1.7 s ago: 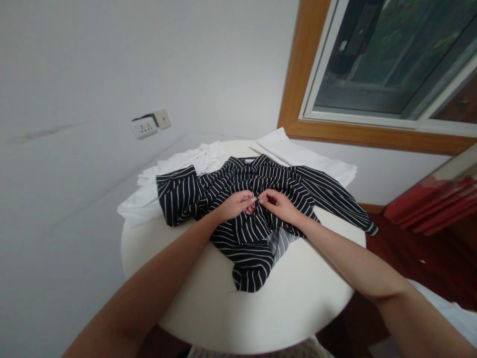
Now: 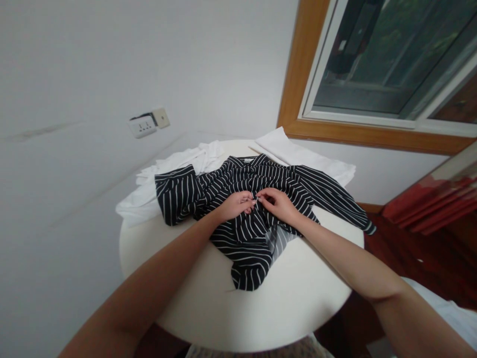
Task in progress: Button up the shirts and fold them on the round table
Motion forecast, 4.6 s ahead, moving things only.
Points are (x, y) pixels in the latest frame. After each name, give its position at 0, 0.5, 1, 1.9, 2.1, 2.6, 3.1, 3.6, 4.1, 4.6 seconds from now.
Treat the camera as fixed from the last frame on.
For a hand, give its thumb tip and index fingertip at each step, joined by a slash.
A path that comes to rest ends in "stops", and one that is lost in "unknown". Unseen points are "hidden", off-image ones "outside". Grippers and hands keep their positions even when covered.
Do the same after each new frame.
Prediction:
left hand: (259, 204)/(252, 205) (259, 203)/(252, 204) (259, 203)/(253, 203) (258, 200)/(254, 206) (260, 201)/(253, 206) (250, 194)/(247, 197) (260, 221)/(249, 205) (252, 239)/(238, 222) (232, 234)/(234, 234) (211, 204)/(218, 200)
right hand: (261, 200)/(256, 198) (260, 200)/(256, 200) (260, 197)/(260, 201) (259, 198)/(259, 204) (258, 198)/(259, 204) (261, 200)/(256, 200) (275, 220)/(265, 210) (278, 194)/(270, 196) (290, 216)/(290, 216) (296, 237)/(286, 220)

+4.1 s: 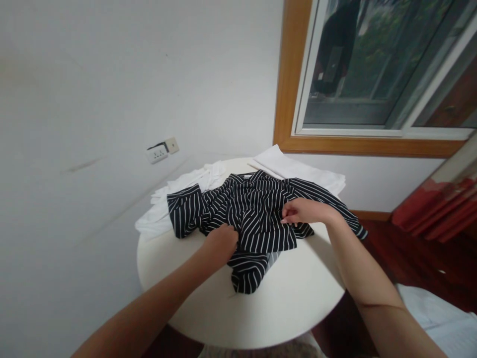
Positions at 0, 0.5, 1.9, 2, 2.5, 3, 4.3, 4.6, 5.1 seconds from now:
black and white striped shirt: (255, 221) (256, 223) (253, 233) (253, 238) (256, 250) (256, 252) (254, 263) (257, 262) (254, 255)
left hand: (233, 243)/(235, 243) (214, 216)/(219, 213) (206, 271)/(216, 255) (195, 292)/(210, 272) (244, 215)/(244, 213) (235, 231)/(239, 215) (247, 210)/(244, 200) (251, 212)/(243, 199) (240, 195)/(241, 192)
right hand: (283, 224)/(283, 224) (291, 244)/(282, 229) (291, 238)/(280, 229) (295, 247)/(276, 233) (266, 210)/(264, 202) (277, 233)/(273, 216) (256, 208)/(256, 199) (259, 210)/(260, 199) (261, 202)/(262, 192)

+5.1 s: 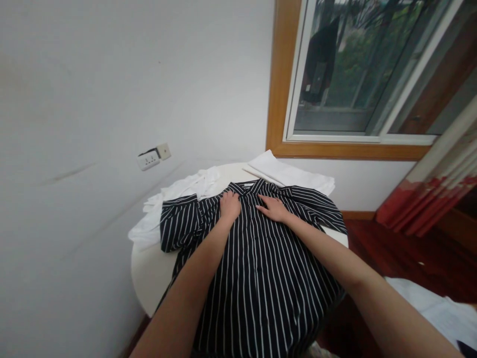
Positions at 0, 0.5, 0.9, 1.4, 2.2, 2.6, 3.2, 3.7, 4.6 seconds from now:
left hand: (237, 199)/(237, 197) (236, 200)/(236, 196) (237, 201)/(240, 195) (239, 198)/(243, 191) (243, 199)/(244, 193) (247, 200)/(244, 191) (246, 195)/(243, 195) (249, 199)/(243, 192) (186, 193)/(174, 192)
right hand: (258, 206)/(258, 195) (248, 198)/(246, 192) (248, 198)/(246, 193) (248, 198)/(246, 193) (258, 194)/(256, 191) (251, 196)/(254, 190) (256, 196)/(260, 193) (257, 193)/(258, 194) (251, 209)/(252, 201)

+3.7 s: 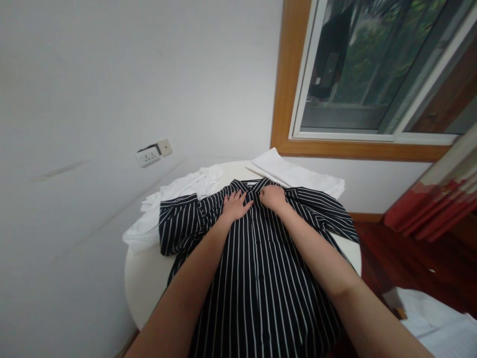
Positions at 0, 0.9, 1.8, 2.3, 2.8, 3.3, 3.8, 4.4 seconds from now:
black and white striped shirt: (257, 259) (257, 267) stops
left hand: (252, 200)/(245, 192) (185, 193)/(172, 192) (193, 156)/(195, 156) (272, 235)/(271, 231) (205, 198)/(197, 206) (209, 205)/(204, 209) (206, 197)/(203, 203) (209, 198)/(204, 203)
right hand: (261, 194)/(262, 194) (254, 212)/(255, 202) (255, 212)/(256, 204) (264, 200)/(261, 208) (258, 210)/(261, 215) (258, 222)/(258, 224) (259, 210)/(261, 214) (257, 214)/(263, 217)

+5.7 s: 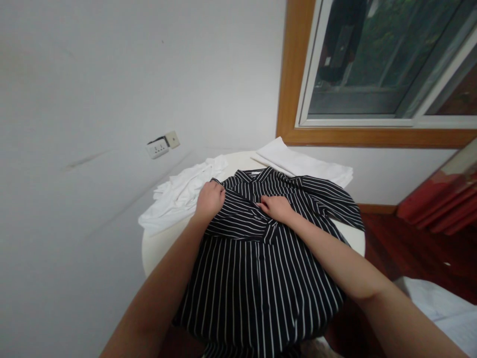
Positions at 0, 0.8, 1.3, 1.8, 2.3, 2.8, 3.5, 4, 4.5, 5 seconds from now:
left hand: (225, 191)/(224, 191) (230, 195)/(225, 187) (212, 193)/(210, 190) (207, 192)/(210, 186) (233, 198)/(234, 194) (247, 213)/(244, 201) (245, 215)/(241, 203) (259, 192)/(258, 184) unknown
right hand: (257, 204)/(263, 205) (260, 205)/(265, 207) (259, 205)/(264, 207) (260, 205)/(264, 207) (269, 196)/(266, 194) (266, 205)/(264, 197) (261, 198)/(262, 190) (261, 198)/(261, 190) (257, 196)/(259, 188) (303, 175)/(303, 173)

